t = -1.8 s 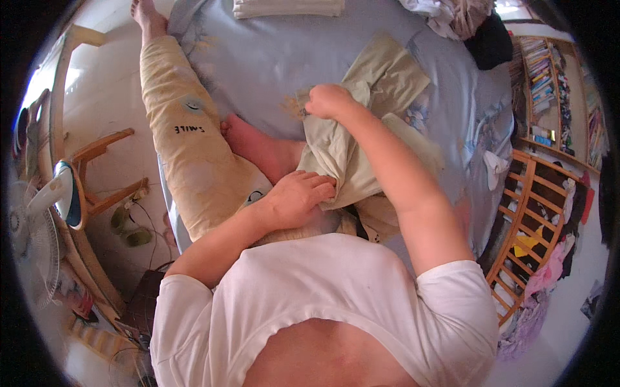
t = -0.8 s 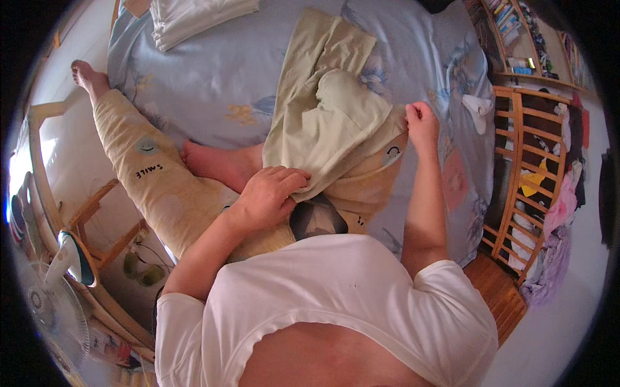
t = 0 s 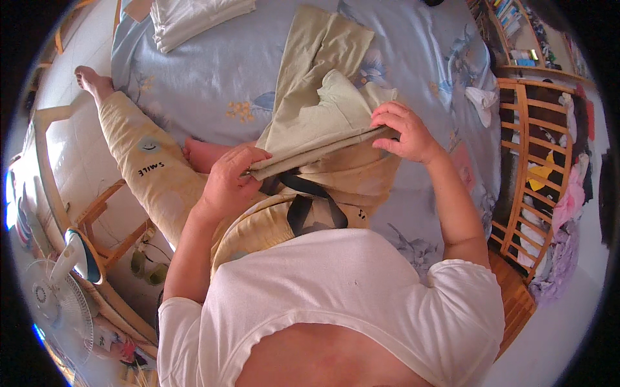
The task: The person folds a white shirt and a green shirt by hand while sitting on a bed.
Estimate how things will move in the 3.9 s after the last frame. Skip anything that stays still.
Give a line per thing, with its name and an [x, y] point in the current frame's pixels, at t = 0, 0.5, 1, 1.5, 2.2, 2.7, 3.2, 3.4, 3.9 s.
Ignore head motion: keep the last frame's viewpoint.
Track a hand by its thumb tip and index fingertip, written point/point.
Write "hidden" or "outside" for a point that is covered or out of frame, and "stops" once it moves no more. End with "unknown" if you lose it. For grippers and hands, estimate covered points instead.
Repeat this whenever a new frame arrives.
light green T-shirt: [320, 102] [309, 31] outside outside outside outside [541, 21] [369, 10] [277, 49]
left hand: [254, 177]/[266, 158] [193, 42]/[180, 21] unknown
right hand: [383, 134]/[381, 125] [426, 33]/[428, 23] unknown

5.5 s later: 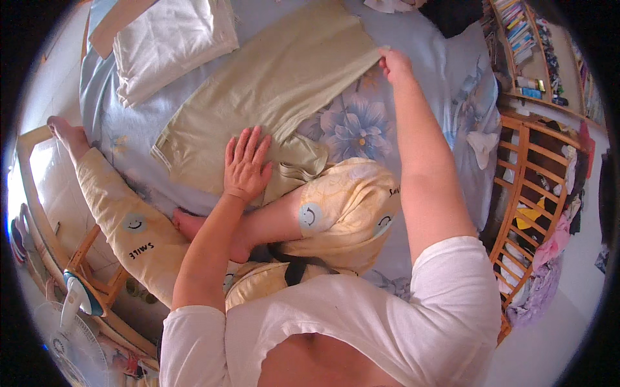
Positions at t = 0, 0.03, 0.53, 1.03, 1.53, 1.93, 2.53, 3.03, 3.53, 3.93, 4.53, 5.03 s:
light green T-shirt: [266, 97] [269, 96] [269, 94] [267, 98] [268, 96] [271, 98] [279, 105] [276, 109] [276, 110] [277, 107] [280, 105] [288, 107]
left hand: [267, 164]/[267, 137] [267, 164]/[268, 136] [265, 164]/[266, 135] [267, 164]/[267, 136] [266, 163]/[269, 136] [264, 170]/[270, 143] [282, 161]/[285, 142] [286, 165]/[290, 144] [287, 165]/[292, 145] [285, 165]/[291, 146] [285, 147]/[288, 126] [274, 101]/[271, 68]
right hand: [376, 49]/[379, 53] [379, 44]/[382, 48] [378, 54]/[385, 54] [386, 36]/[384, 38] [393, 35]/[392, 35] [395, 64]/[397, 66] [390, 49]/[394, 48] [364, 27]/[368, 28] [370, 19]/[373, 20] [319, 57]/[317, 50] [330, 72]/[334, 49] [350, 82]/[368, 58]

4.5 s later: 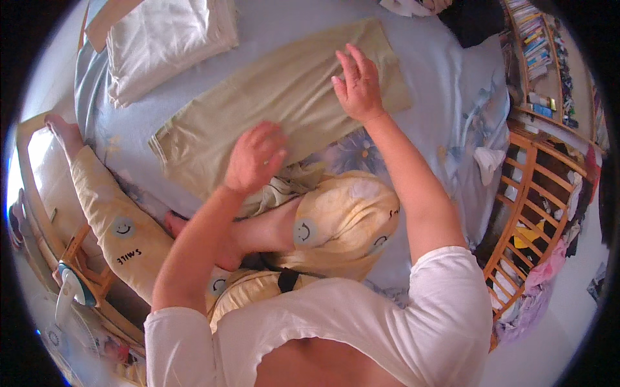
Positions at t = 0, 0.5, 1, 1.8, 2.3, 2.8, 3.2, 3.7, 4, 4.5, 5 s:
light green T-shirt: [281, 108] [290, 110] [290, 110] [294, 111] [288, 111] [273, 114] [262, 118] [265, 113] stops
left hand: [283, 154]/[288, 132] [275, 104]/[274, 68] [275, 104]/[272, 67] [289, 104]/[295, 71] [290, 104]/[295, 71] [233, 120]/[229, 90] [199, 155]/[198, 130] [250, 201]/[253, 181] [274, 199]/[262, 175] [262, 192]/[260, 185] [247, 164]/[240, 141]
right hand: [338, 76]/[345, 51] [359, 87]/[380, 64] [364, 84]/[385, 64] [351, 78]/[365, 56] [340, 48]/[349, 25] [307, 79]/[312, 54] [307, 89]/[312, 72] [302, 157]/[312, 139] [298, 149]/[298, 148] [312, 166]/[316, 150] [315, 138]/[308, 139]

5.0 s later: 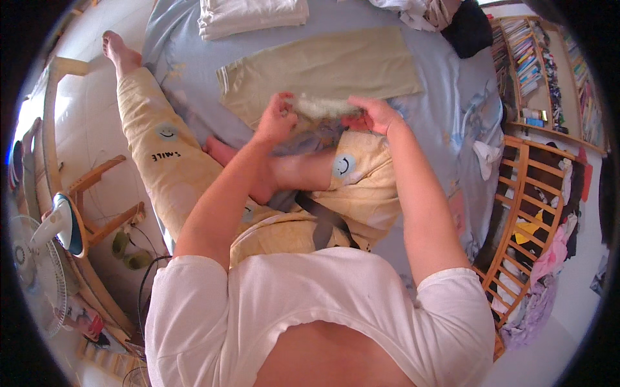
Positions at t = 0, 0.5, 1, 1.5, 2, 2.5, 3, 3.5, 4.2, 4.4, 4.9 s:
left hand: [294, 116]/[289, 100] [278, 130]/[265, 104] [269, 130]/[268, 108] [275, 120]/[267, 99] [276, 110]/[283, 89] [266, 97]/[253, 82] [265, 92]/[260, 82] [270, 96]/[273, 85] [289, 122]/[283, 90] [283, 127]/[280, 95] [268, 127]/[262, 101]
right hand: [353, 101]/[345, 105] [333, 104]/[338, 97] [331, 116]/[334, 101] [330, 106]/[338, 104] [331, 107]/[337, 106] [331, 95]/[340, 96] [335, 88]/[339, 88] [339, 84]/[343, 86] [342, 84]/[338, 86] [345, 98]/[343, 104] [355, 91]/[349, 94]

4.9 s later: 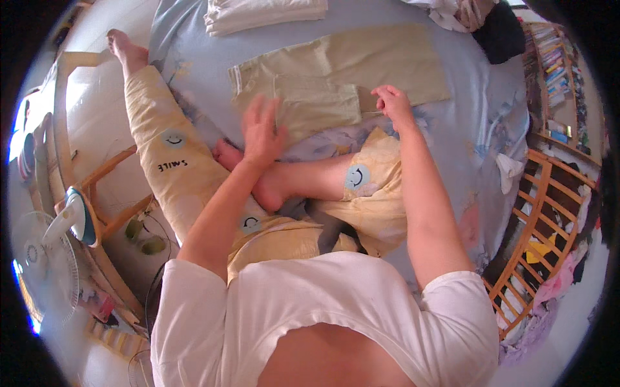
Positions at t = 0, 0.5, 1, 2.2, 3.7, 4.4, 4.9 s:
light green T-shirt: [334, 79] [337, 77] [366, 72] [380, 69] [372, 77] [376, 80] [370, 80]
left hand: [282, 128]/[274, 101] [259, 110]/[253, 116] [310, 71]/[306, 74] [361, 101]/[348, 102] [331, 68]/[318, 63] [334, 61]/[321, 53] [321, 58]/[316, 46]
right hand: [376, 92]/[370, 95] [287, 143]/[281, 126] [303, 111]/[309, 97] [407, 87]/[406, 92] [415, 83]/[421, 85] [416, 63]/[420, 68] [414, 53]/[416, 61]

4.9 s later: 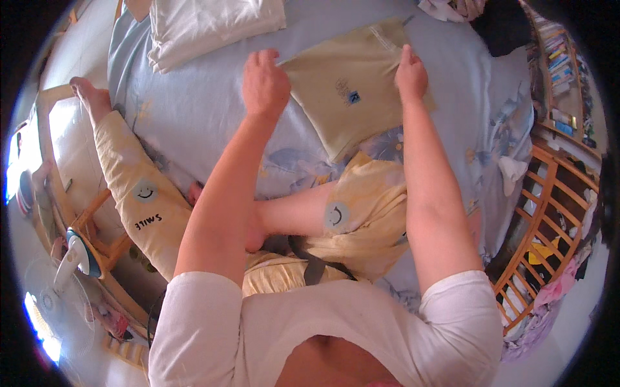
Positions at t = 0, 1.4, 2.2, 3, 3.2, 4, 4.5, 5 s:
light green T-shirt: [353, 87] [361, 78] [313, 95] [337, 102] [340, 104] [481, 56] [341, 98] [266, 106]
left hand: [290, 73]/[283, 58] [255, 157]/[255, 137] [273, 137]/[273, 132] [304, 132]/[298, 129] [313, 129]/[309, 122] [352, 98]/[357, 93] [288, 127]/[289, 130] [223, 141]/[224, 139]
right hand: [403, 50]/[405, 60] [319, 123]/[315, 105] [363, 107]/[361, 103] [373, 122]/[374, 115] [374, 117]/[376, 113] [458, 68]/[446, 42] [336, 135]/[341, 118] [367, 109]/[375, 100]

